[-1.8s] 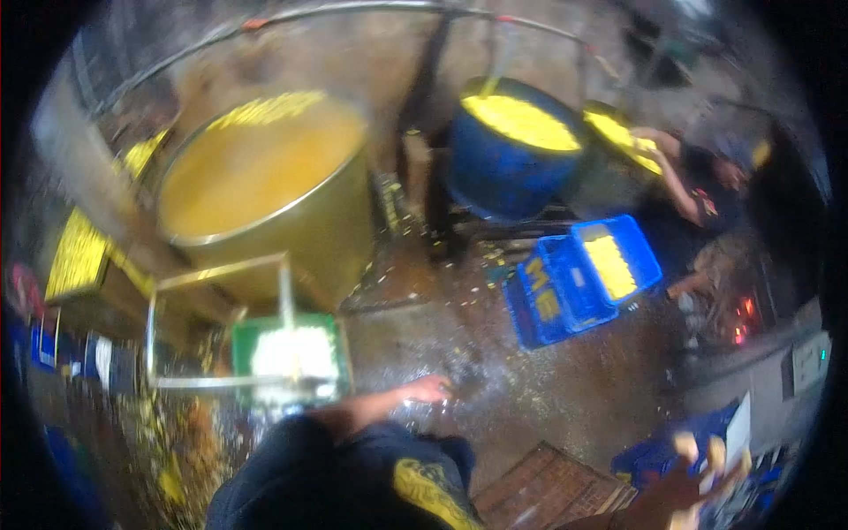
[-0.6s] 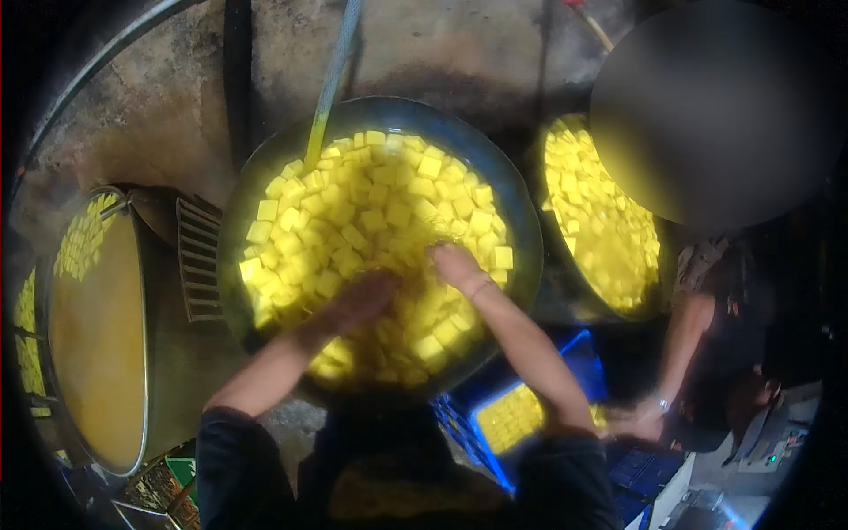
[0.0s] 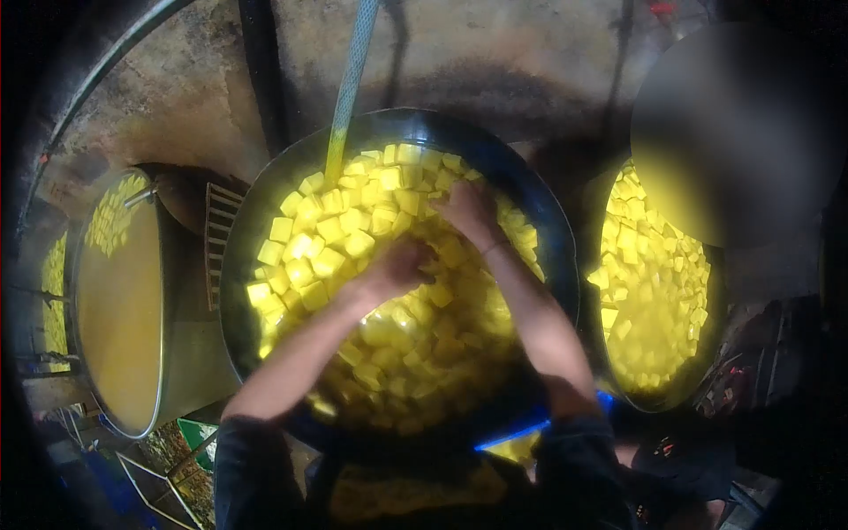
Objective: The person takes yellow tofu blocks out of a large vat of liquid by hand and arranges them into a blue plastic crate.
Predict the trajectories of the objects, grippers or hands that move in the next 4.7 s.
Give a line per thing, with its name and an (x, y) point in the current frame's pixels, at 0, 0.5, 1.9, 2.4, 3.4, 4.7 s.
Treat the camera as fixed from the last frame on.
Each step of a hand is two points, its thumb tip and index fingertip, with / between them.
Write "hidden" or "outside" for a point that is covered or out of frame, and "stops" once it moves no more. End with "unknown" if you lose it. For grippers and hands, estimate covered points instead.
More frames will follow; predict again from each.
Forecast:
bunch of yellow tofu blocks: hidden (425, 254) (335, 307) (574, 496) hidden hidden
left hand: (431, 275)/(434, 255) (419, 284)/(421, 256) (311, 270)/(340, 245) (607, 454)/(594, 445) (449, 411)/(449, 385) (401, 252)/(407, 239)
right hand: (432, 203)/(451, 200) (437, 259)/(445, 236) (344, 356)/(350, 314) (560, 505)/(579, 474) (529, 406)/(533, 392) (420, 263)/(422, 243)

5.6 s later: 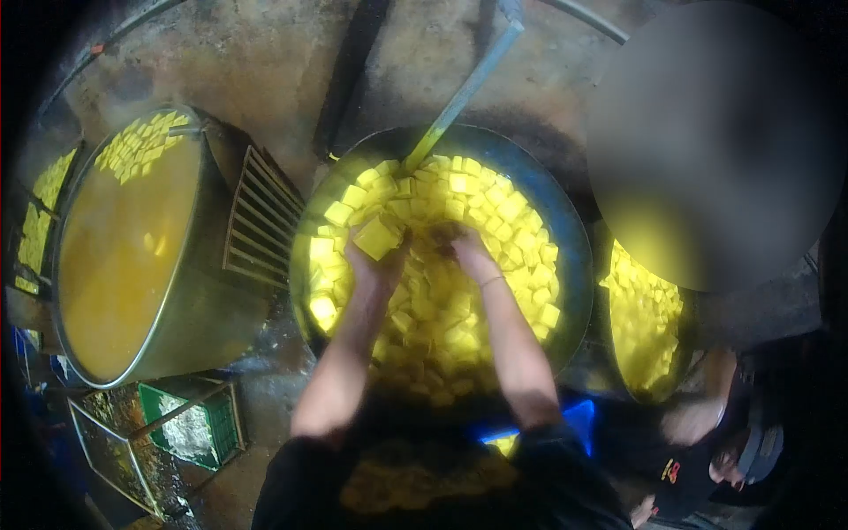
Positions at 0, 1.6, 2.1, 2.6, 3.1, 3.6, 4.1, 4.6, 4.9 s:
bunch of yellow tofu blocks: (379, 236) (491, 473) (478, 461) hidden hidden hidden hidden hidden hidden
bunch of yellow tofu blocks: hidden hidden hidden hidden hidden hidden (478, 238) (466, 247) (393, 225)
left hand: (407, 232)/(389, 215) (479, 468)/(486, 465) (461, 456)/(459, 454) (564, 450)/(574, 442) (463, 322)/(469, 310) (451, 289)/(459, 277) (463, 229)/(466, 220) (455, 229)/(466, 226) (377, 206)/(390, 195)
right hand: (442, 235)/(441, 217) (507, 477)/(502, 476) (477, 464)/(477, 460) (527, 446)/(530, 439) (495, 304)/(490, 286) (472, 219)/(465, 207) (500, 240)/(499, 227) (469, 228)/(474, 218) (420, 227)/(416, 218)

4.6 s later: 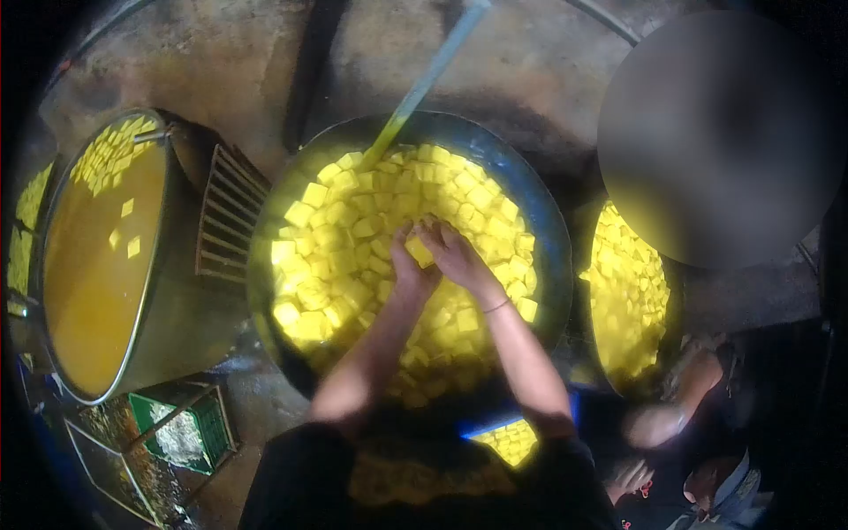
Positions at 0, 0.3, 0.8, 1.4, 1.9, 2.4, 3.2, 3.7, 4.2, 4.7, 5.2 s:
bunch of yellow tofu blocks: (420, 248) (335, 230) (415, 263) (553, 462) hidden hidden hidden hidden hidden hidden hidden
bunch of yellow tofu blocks: hidden hidden hidden hidden hidden hidden hidden (404, 230) (429, 238) (445, 244) (570, 356)
left hand: (409, 227)/(423, 222) (316, 210)/(331, 197) (397, 229)/(411, 221) (574, 420)/(558, 423) (588, 394)/(589, 380) (450, 363)/(446, 352) (417, 279)/(418, 257) (416, 234)/(414, 218) (407, 225)/(418, 217) (426, 232)/(431, 219) (417, 305)/(412, 281)
right hand: (420, 228)/(428, 215) (373, 225)/(370, 215) (439, 292)/(449, 271) (555, 462)/(553, 447) (458, 430)/(461, 427) (524, 353)/(529, 339) (471, 221)/(471, 217) (463, 215)/(465, 201) (437, 238)/(443, 224) (454, 253)/(458, 227) (575, 366)/(579, 339)

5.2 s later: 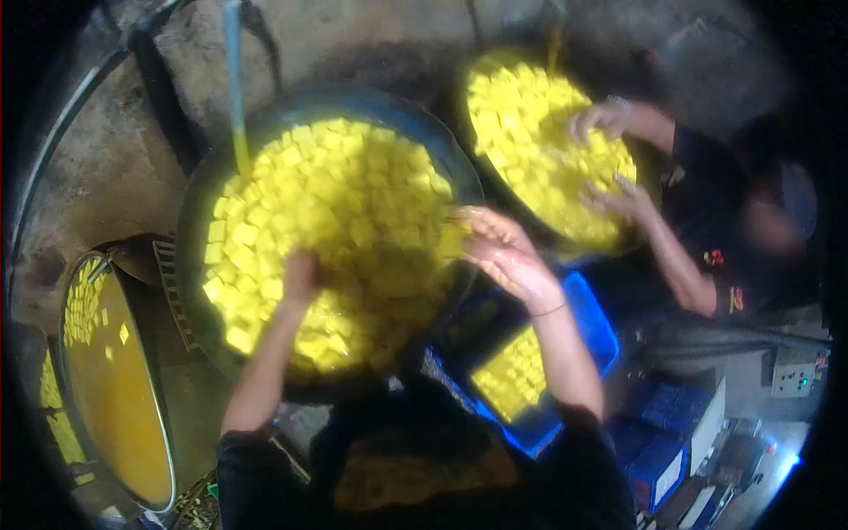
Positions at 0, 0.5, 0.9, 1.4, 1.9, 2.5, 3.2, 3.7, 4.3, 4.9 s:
bunch of yellow tofu blocks: (454, 238) (505, 321) hidden hidden hidden hidden hidden hidden hidden hidden
bunch of yellow tofu blocks: hidden (294, 256) (304, 247) (317, 237) (306, 219) (253, 243) (319, 238) (579, 357) (510, 386) (512, 376)
left hand: (334, 270)/(319, 253) (310, 262)/(301, 248) (353, 267)/(347, 253) (329, 246)/(327, 232) (289, 213)/(296, 201) (230, 241)/(239, 225) (300, 209)/(319, 199) (571, 294)/(568, 305) (547, 355)/(545, 351) (503, 373)/(499, 369)
right hand: (467, 247)/(456, 215) (506, 323)/(502, 303) (374, 239)/(374, 219) (338, 218)/(327, 199) (309, 219)/(315, 207) (260, 216)/(272, 219) (311, 274)/(312, 222) (581, 359)/(576, 338) (514, 380)/(523, 376) (515, 373)/(520, 370)

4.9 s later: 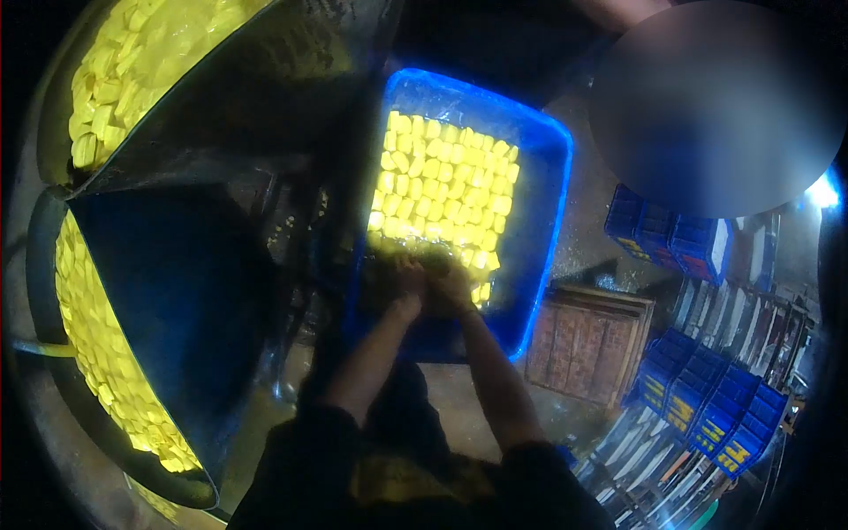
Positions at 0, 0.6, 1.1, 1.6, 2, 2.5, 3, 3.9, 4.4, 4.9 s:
bunch of yellow tofu blocks: hidden hidden hidden hidden hidden hidden (77, 352) (108, 454) (106, 459) (81, 445)
left hand: (420, 269)/(414, 264) (403, 286)/(407, 281) (424, 321)/(427, 300) (161, 392)/(153, 379) (153, 387)/(147, 375) (82, 314)/(75, 305) (76, 356)/(73, 343) (107, 463)/(100, 455) (106, 466)/(96, 460) (74, 421)/(69, 412)
right hand: (429, 266)/(438, 253) (424, 286)/(425, 270) (420, 290)/(419, 267) (127, 384)/(120, 380) (121, 345)/(121, 335) (84, 297)/(79, 279) (67, 357)/(64, 335) (106, 390)/(101, 379) (100, 393)/(94, 385) (90, 485)/(72, 461)

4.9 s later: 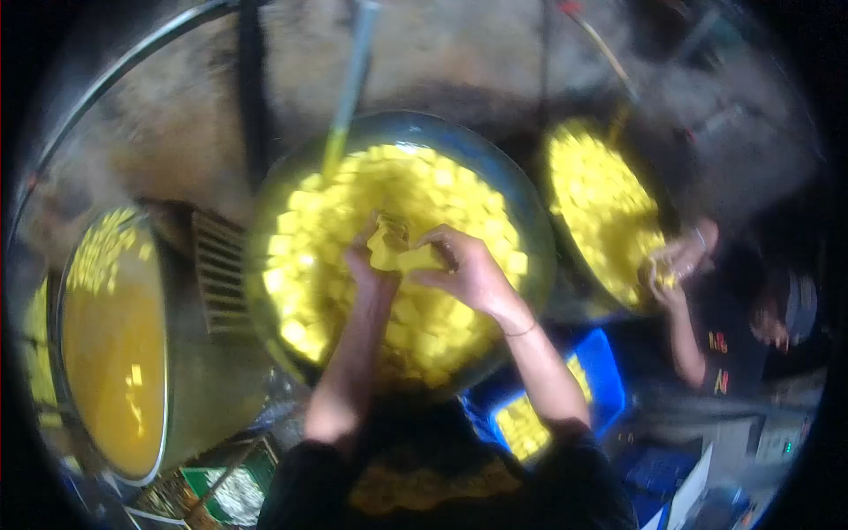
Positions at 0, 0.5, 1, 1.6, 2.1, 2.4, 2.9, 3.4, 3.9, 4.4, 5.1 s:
bunch of yellow tofu blocks: (400, 249) (621, 397) (535, 423) (529, 409) hidden hidden hidden hidden hidden hidden hidden
bunch of yellow tofu blocks: hidden hidden hidden hidden hidden hidden hidden hidden hidden (379, 215) (323, 234)
left hand: (371, 220)/(384, 215) (622, 349)/(617, 366) (508, 411)/(513, 402) (508, 410)/(515, 402) (497, 417)/(500, 409) (502, 421)/(504, 414) (456, 320)/(458, 309) (406, 301)/(409, 285) (386, 235)/(374, 227) (364, 212)/(370, 203) (300, 233)/(310, 214)
right hand: (417, 279)/(417, 245) (614, 411)/(622, 380) (556, 424)/(548, 421) (538, 411)/(536, 404) (506, 384)/(509, 389) (504, 398)/(510, 394) (549, 335)/(555, 321) (437, 279)/(430, 266) (369, 203)/(363, 199) (395, 209)/(393, 199) (337, 211)/(334, 201)

